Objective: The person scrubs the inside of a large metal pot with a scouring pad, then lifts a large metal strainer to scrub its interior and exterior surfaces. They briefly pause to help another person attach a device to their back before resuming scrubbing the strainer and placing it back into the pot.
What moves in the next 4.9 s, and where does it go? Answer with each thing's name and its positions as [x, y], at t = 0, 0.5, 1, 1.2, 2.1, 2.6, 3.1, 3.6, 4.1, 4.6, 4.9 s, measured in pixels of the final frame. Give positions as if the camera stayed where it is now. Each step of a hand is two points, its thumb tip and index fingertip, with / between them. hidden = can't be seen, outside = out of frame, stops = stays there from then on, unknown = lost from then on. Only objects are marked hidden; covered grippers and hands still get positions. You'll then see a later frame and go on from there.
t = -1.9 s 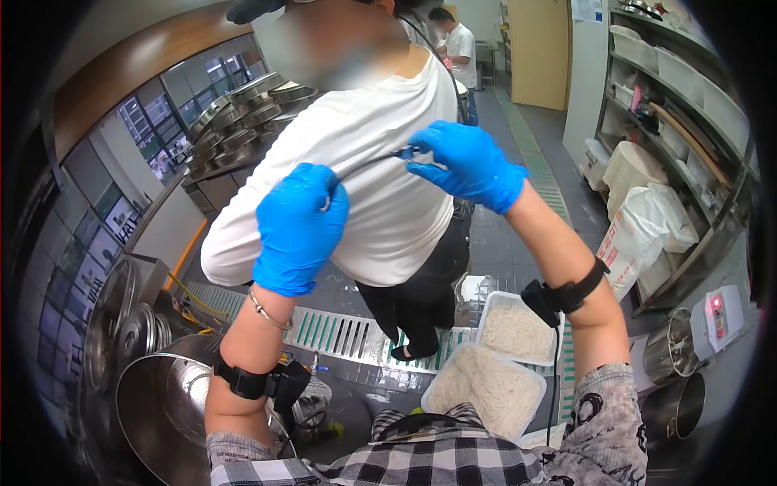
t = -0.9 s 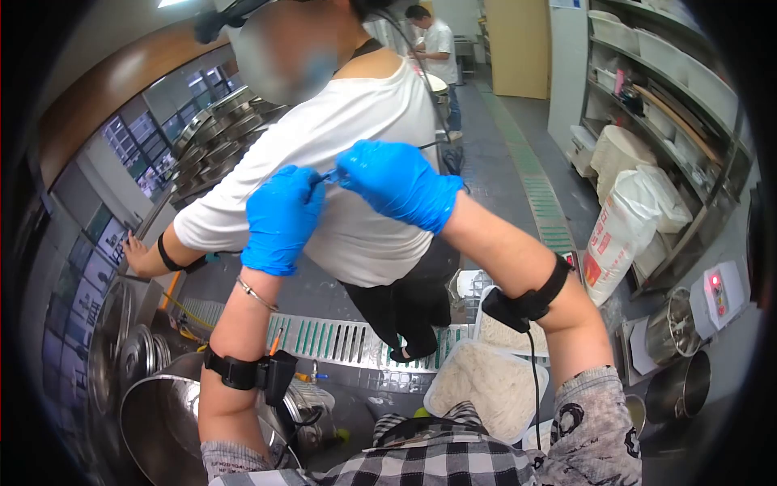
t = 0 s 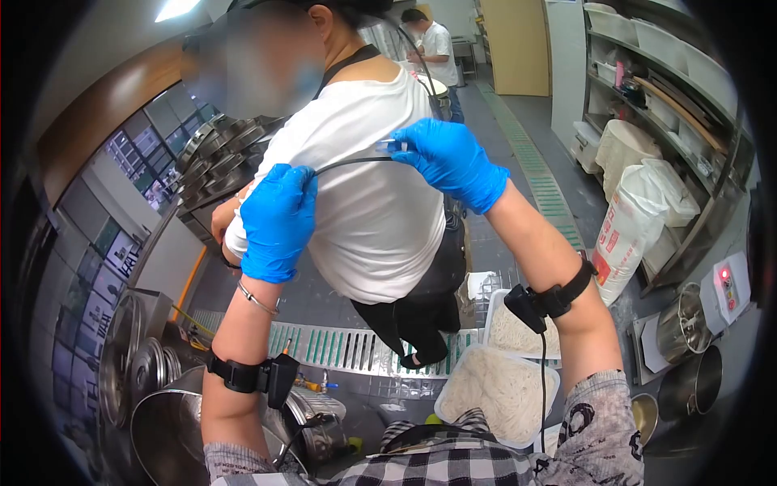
small blue binder clip: [395, 147] [405, 128] [401, 134] [390, 137] [379, 137] [363, 140] [369, 150] [399, 137] [373, 151] [359, 151] [359, 147]
thin black cable: [352, 160] [384, 146] [378, 137] [370, 140] [356, 146] [355, 143] [358, 153] [383, 156] [354, 159] [343, 160] [343, 160]
left hand: [309, 182]/[309, 174] [360, 154]/[357, 150] [360, 143]/[357, 144] [353, 145]/[350, 147] [342, 154]/[338, 150] [352, 151]/[348, 144] [349, 163]/[344, 163] [357, 168]/[351, 171] [347, 167]/[340, 167] [341, 165]/[334, 161] [342, 166]/[335, 158]
right hand: [396, 158]/[398, 142] [409, 146]/[418, 128] [412, 150]/[417, 129] [401, 142]/[408, 131] [398, 139]/[395, 136] [379, 147]/[381, 133] [385, 156]/[391, 140] [409, 148]/[415, 132] [388, 156]/[392, 144] [381, 148]/[375, 144] [382, 147]/[377, 143]

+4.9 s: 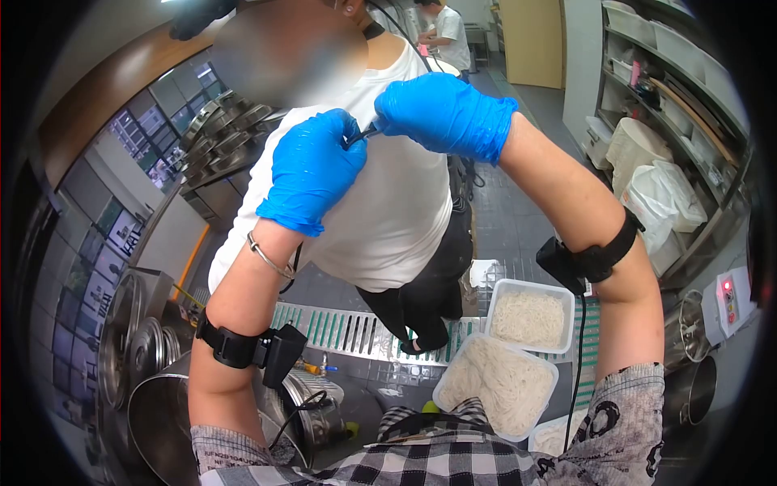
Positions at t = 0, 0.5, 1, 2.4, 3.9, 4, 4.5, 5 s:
small blue binder clip: [375, 124] [396, 133] [393, 149] [383, 135] [385, 137] [386, 135] [381, 134] [396, 147]
thin black cable: [357, 137] [379, 147] [372, 164] [372, 137] [369, 141] [372, 138] [376, 134] [383, 153]
left hand: [355, 143]/[348, 134] [362, 166]/[347, 145] [367, 186]/[359, 175] [360, 146]/[364, 130] [362, 144]/[358, 144] [365, 142]/[360, 141] [372, 143]/[367, 140] [370, 159]/[369, 157]
right hand: [400, 125]/[395, 120] [411, 143]/[406, 129] [424, 150]/[413, 142] [404, 132]/[405, 128] [401, 143]/[391, 107] [393, 148]/[388, 97] [391, 145]/[355, 102] [411, 150]/[363, 121]

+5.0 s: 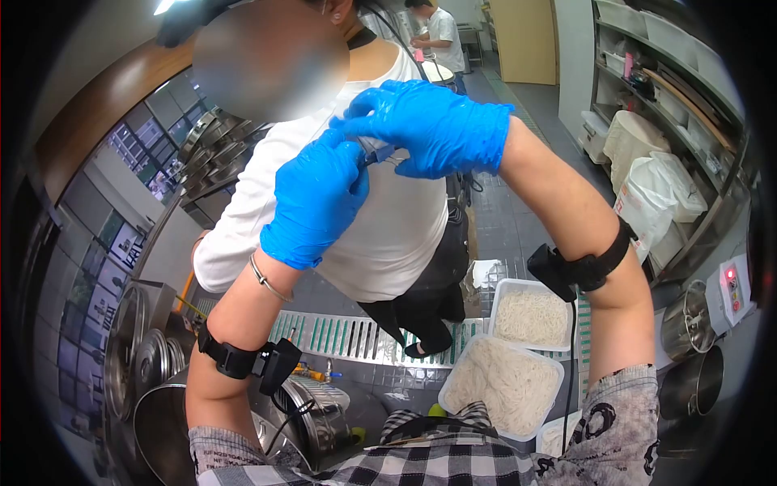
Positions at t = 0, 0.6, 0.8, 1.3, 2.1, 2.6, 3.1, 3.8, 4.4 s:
small blue binder clip: [382, 153] [388, 154] [391, 147] [383, 160] [476, 249] [467, 237] [461, 238] stops
thin black cable: [369, 160] [373, 164] [374, 158] [370, 168] [404, 139] [394, 147] [364, 138] [373, 135] [382, 143]
left hand: [357, 167]/[355, 165] [360, 173]/[359, 170] [364, 164]/[362, 162] [360, 173]/[358, 173] [370, 155]/[368, 150] [357, 171]/[359, 156] [326, 150]/[329, 141] [334, 145]/[332, 143] [357, 163]/[345, 154]
right hand: [398, 155]/[348, 130] [407, 157]/[398, 147] [408, 152]/[402, 141] [409, 155]/[408, 149] [474, 244]/[468, 248] [465, 236]/[456, 241] [461, 239]/[452, 240] [461, 238]/[454, 245] [463, 241]/[457, 248]

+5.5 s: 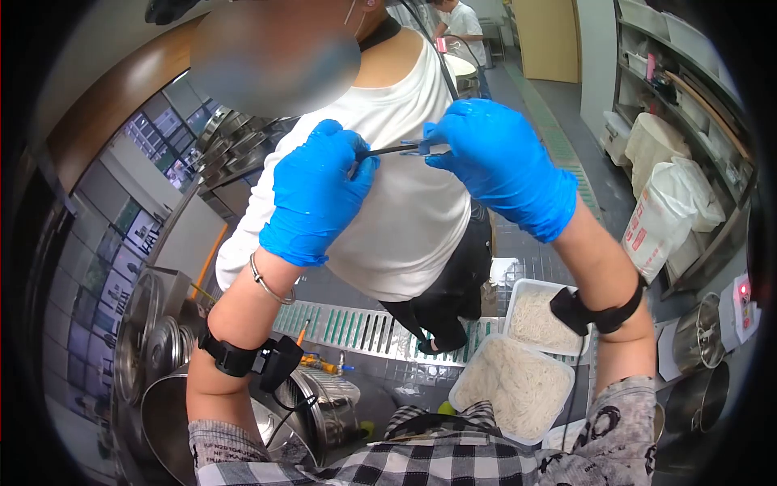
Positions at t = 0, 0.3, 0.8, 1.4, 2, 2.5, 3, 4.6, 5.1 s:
small blue binder clip: [421, 147] [410, 149] [413, 155] [417, 161] [437, 153] [431, 138] [422, 144] [411, 126] hidden
thin black cable: [384, 151] [385, 156] [394, 164] [392, 176] [409, 189] [407, 182] [404, 185] [438, 321] [438, 321]
left hand: [366, 160]/[359, 155] [375, 165]/[365, 162] [381, 176]/[370, 176] [386, 186]/[378, 176] [395, 176]/[391, 160] [406, 165]/[408, 156] [402, 168]/[408, 157] outside unknown
right hand: [440, 158]/[440, 145] [433, 149]/[432, 145] [426, 154]/[428, 146] [437, 162]/[423, 144] [451, 153]/[448, 143] [453, 137]/[440, 126] [451, 134]/[436, 129] outside/[373, 483] unknown

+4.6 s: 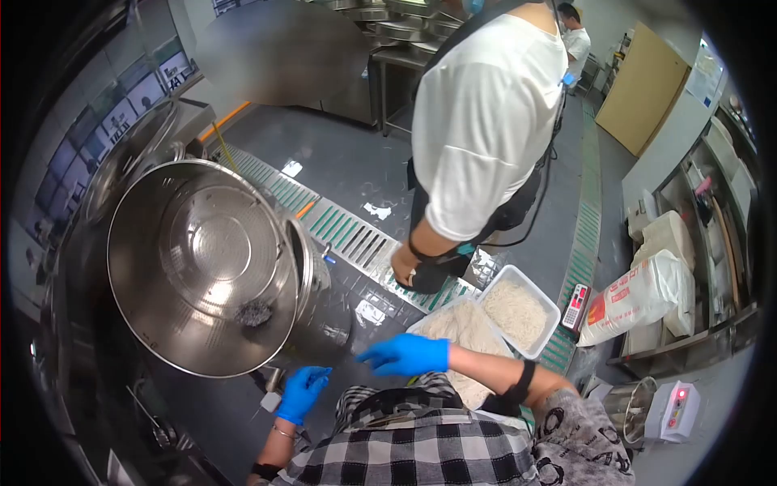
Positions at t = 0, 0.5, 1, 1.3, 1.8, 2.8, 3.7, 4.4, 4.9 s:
large perforated metal strainer: [206, 265] [206, 265] [206, 265] [206, 265] [220, 258] [212, 258] [222, 260] stops
steel wool scouring pad: [254, 313] [254, 313] [254, 313] [254, 313] [243, 320] [196, 284] [290, 209] [234, 305] [232, 317]

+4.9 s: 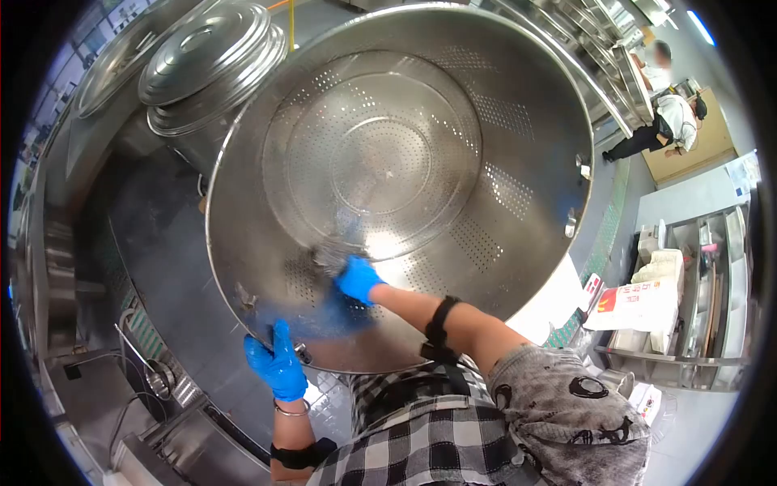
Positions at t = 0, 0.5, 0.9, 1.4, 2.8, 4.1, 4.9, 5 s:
large perforated metal strainer: [396, 188] [392, 193] [396, 197] [390, 198] [399, 196] [394, 206] [455, 169] [446, 159]
steel wool scouring pad: [333, 258] [419, 265] [497, 248] [444, 323] [269, 76] [585, 52] [576, 126] [583, 117]
left hand: [280, 325]/[267, 321] [278, 322]/[271, 323] [276, 319]/[268, 318] [272, 317]/[262, 314] [270, 312]/[263, 308] [578, 193]/[554, 177] [606, 289]/[592, 260] [546, 297]/[521, 271]
right hand: [343, 271]/[345, 255] [426, 270]/[415, 255] [498, 281]/[495, 261] [443, 337]/[433, 316] [273, 109]/[276, 70] [635, 129]/[630, 114] [608, 185]/[626, 146] [617, 182]/[635, 138]

